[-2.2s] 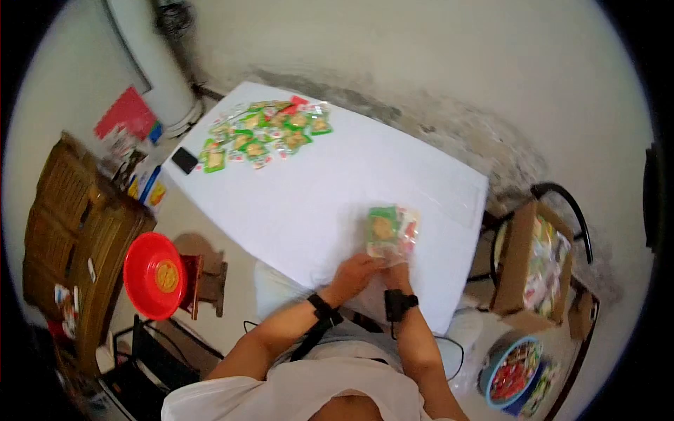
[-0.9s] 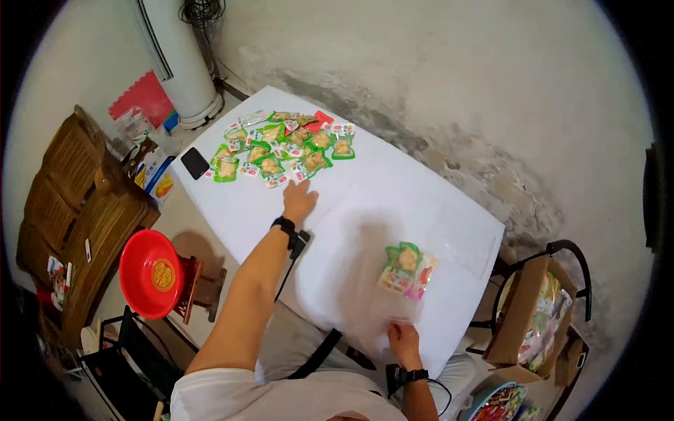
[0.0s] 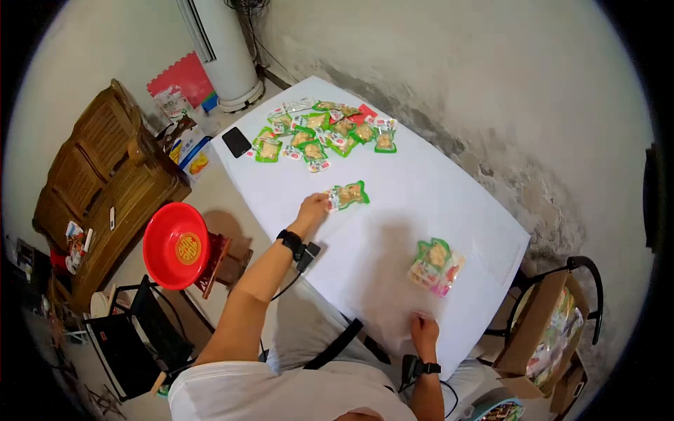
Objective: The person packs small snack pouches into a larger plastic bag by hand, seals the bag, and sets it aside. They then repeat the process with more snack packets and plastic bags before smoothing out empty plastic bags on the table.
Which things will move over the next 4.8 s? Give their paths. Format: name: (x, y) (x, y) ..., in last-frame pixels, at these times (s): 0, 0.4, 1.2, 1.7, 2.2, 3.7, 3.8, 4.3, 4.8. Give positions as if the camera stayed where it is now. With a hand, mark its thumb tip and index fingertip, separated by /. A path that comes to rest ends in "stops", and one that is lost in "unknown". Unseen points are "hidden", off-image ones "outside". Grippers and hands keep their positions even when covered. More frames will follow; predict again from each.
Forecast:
green snack pouch: (314, 154) (315, 154) (424, 336) (426, 307) (441, 284) (450, 268) stops
left hand: (328, 197)/(331, 194) (317, 165)/(320, 164) (388, 344)/(408, 331) (421, 300)/(436, 293) (419, 307)/(434, 301) (354, 201)/(354, 197) (337, 182)/(337, 180) (337, 143)/(322, 122) (370, 133)/(361, 116)
right hand: (414, 315)/(414, 313) (416, 315)/(415, 311) (430, 340)/(424, 330) (428, 319)/(424, 307) (433, 294)/(433, 288) (429, 315)/(429, 308) (429, 313)/(430, 305) (422, 318)/(433, 307) (420, 324)/(428, 313)

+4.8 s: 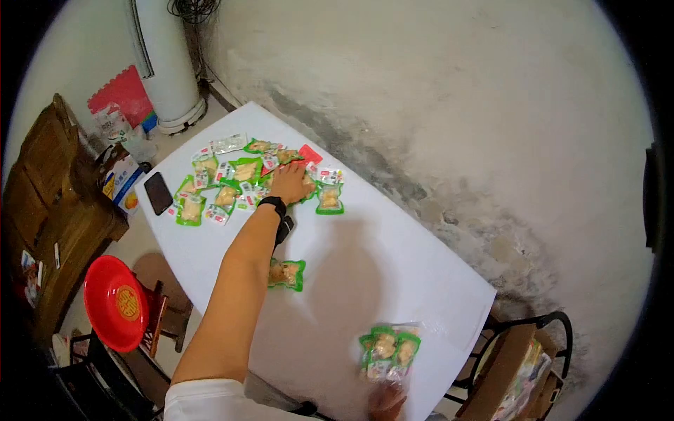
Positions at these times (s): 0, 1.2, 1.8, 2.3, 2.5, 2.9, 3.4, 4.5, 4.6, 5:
clear zip bag: (389, 360) (387, 362) (389, 374) (390, 376) (390, 368) (393, 369) (392, 370) (383, 365) (386, 368) (404, 374)
red snack pouch: (306, 157) (309, 227) (362, 398) outside outside (387, 383) (388, 355) (393, 362) (394, 365) (407, 390)
green snack pouch: (306, 186) (294, 271) stops
left hand: (312, 185)/(302, 162) (295, 237)/(292, 225) (338, 393)/(342, 399) (373, 413)/(385, 406) (375, 400)/(384, 394) (380, 405)/(387, 403) (380, 407)/(386, 405) (359, 403)/(369, 390) (359, 399)/(370, 387) (381, 388)/(387, 381)
right hand: (375, 394)/(383, 384) (376, 394)/(385, 382) (390, 407)/(391, 397) outside outside/(386, 418) (391, 394)/(388, 386) (382, 378)/(381, 375) (402, 388)/(411, 380) (412, 392)/(416, 385) (450, 392)/(446, 385)

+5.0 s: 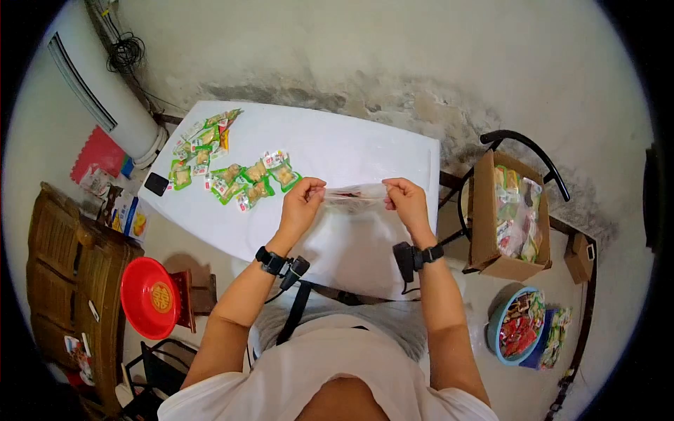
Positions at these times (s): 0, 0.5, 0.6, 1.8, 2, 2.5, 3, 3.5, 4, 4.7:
clear zip bag: (354, 197) (361, 233) (359, 234) (351, 242) (352, 244) (352, 241) (357, 242) (363, 243) (360, 244) (515, 182)
red snack pouch: (351, 195) (354, 231) (353, 232) (342, 242) (344, 243) (351, 240) (355, 240) (360, 240) (370, 240) (519, 178)
left hand: (321, 191)/(322, 184) (331, 220)/(332, 207) (329, 218)/(330, 208) (334, 217)/(333, 215) (335, 217)/(335, 216) (339, 218)/(339, 214) (340, 219)/(339, 219) (338, 219)/(337, 219) (340, 222)/(338, 220) (322, 223)/(324, 221)
right hand: (390, 186)/(384, 183) (401, 207)/(395, 209) (401, 207)/(394, 210) (341, 219)/(345, 218) (343, 220)/(347, 218) (359, 220)/(363, 219) (389, 221)/(390, 220) (404, 221)/(406, 220) (366, 235)/(377, 220) (533, 165)/(532, 165)

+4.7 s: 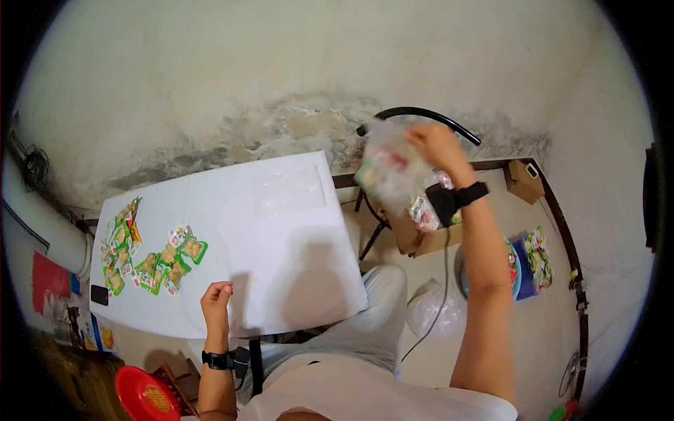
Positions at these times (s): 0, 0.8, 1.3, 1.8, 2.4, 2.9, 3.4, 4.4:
clear zip bag: (392, 165) (419, 164) (425, 172) stops
clear zip bag: (290, 187) (290, 187) (290, 190) (243, 239) (227, 300) (219, 294) (208, 297) (206, 300)
red snack pouch: (394, 160) (423, 156) (428, 159) stops
left hand: (229, 285)/(230, 282) (242, 296)/(245, 294) (222, 306)/(224, 304) (239, 283)/(233, 274) (205, 309)/(207, 296) (201, 306)/(199, 297) (247, 311)/(232, 298) (206, 303)/(208, 302)
right hand: (408, 137)/(409, 137) (405, 178)/(407, 174) (293, 226)/(288, 215) (257, 276)/(246, 262) (246, 275)/(253, 259) (248, 281)/(247, 287) (239, 287)/(241, 290) (244, 297)/(248, 298)

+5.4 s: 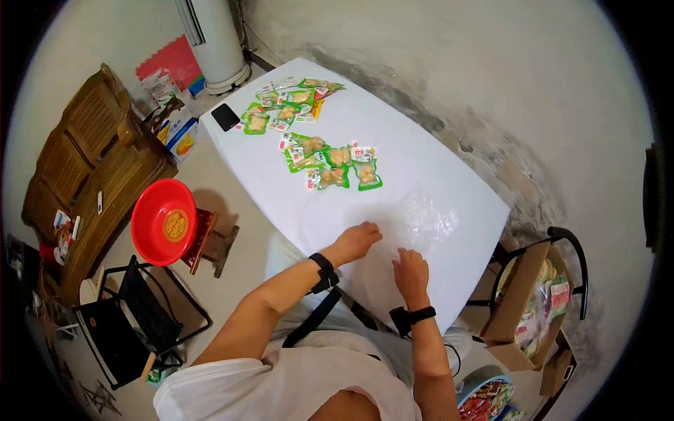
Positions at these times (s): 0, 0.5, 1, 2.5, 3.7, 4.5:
clear zip bag: (413, 226) (413, 220) (414, 225) (384, 233) (365, 250) (384, 242)
green snack pouch: (311, 145) (311, 145) (307, 139) (389, 235) (383, 242) (402, 240)
left hand: (370, 241)/(378, 234) (306, 165)/(302, 144) (299, 144)/(298, 145) (366, 240)/(374, 242) (374, 259)/(382, 252) (373, 263)/(379, 257)
right hand: (398, 259)/(402, 247) (402, 248)/(402, 244) (397, 250)/(400, 248) (365, 262)/(360, 252) (351, 286)/(340, 280) (373, 264)/(370, 258)

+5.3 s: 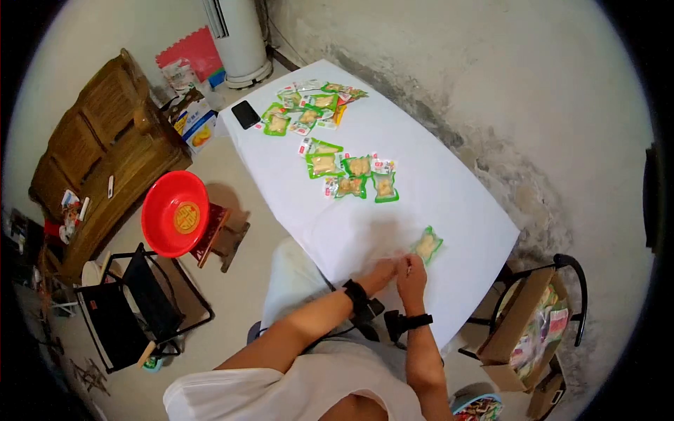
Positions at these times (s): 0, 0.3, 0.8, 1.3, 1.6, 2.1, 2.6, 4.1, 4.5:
clear zip bag: (409, 248) (405, 254) (413, 253) (418, 254) (418, 257) (408, 268) (407, 263) (402, 258) (408, 258)
light green snack pouch: (325, 165) (325, 165) (326, 164) (321, 178) (351, 273) (369, 295) (373, 316) (393, 260) (402, 244)
left hand: (396, 270)/(401, 259) (356, 259)/(361, 250) (319, 160)/(304, 158) (305, 184)/(306, 181) (331, 267)/(334, 263) (351, 273)/(355, 269) (372, 265)/(376, 249) (377, 287)/(379, 282) (384, 289)/(384, 285)
right hand: (404, 258)/(404, 258) (399, 269)/(400, 267) (396, 282)/(400, 282) (398, 277)/(400, 276) (400, 272)/(402, 270) (396, 289)/(392, 282) (390, 312)/(383, 310) (394, 274)/(392, 271) (398, 267)/(397, 259)

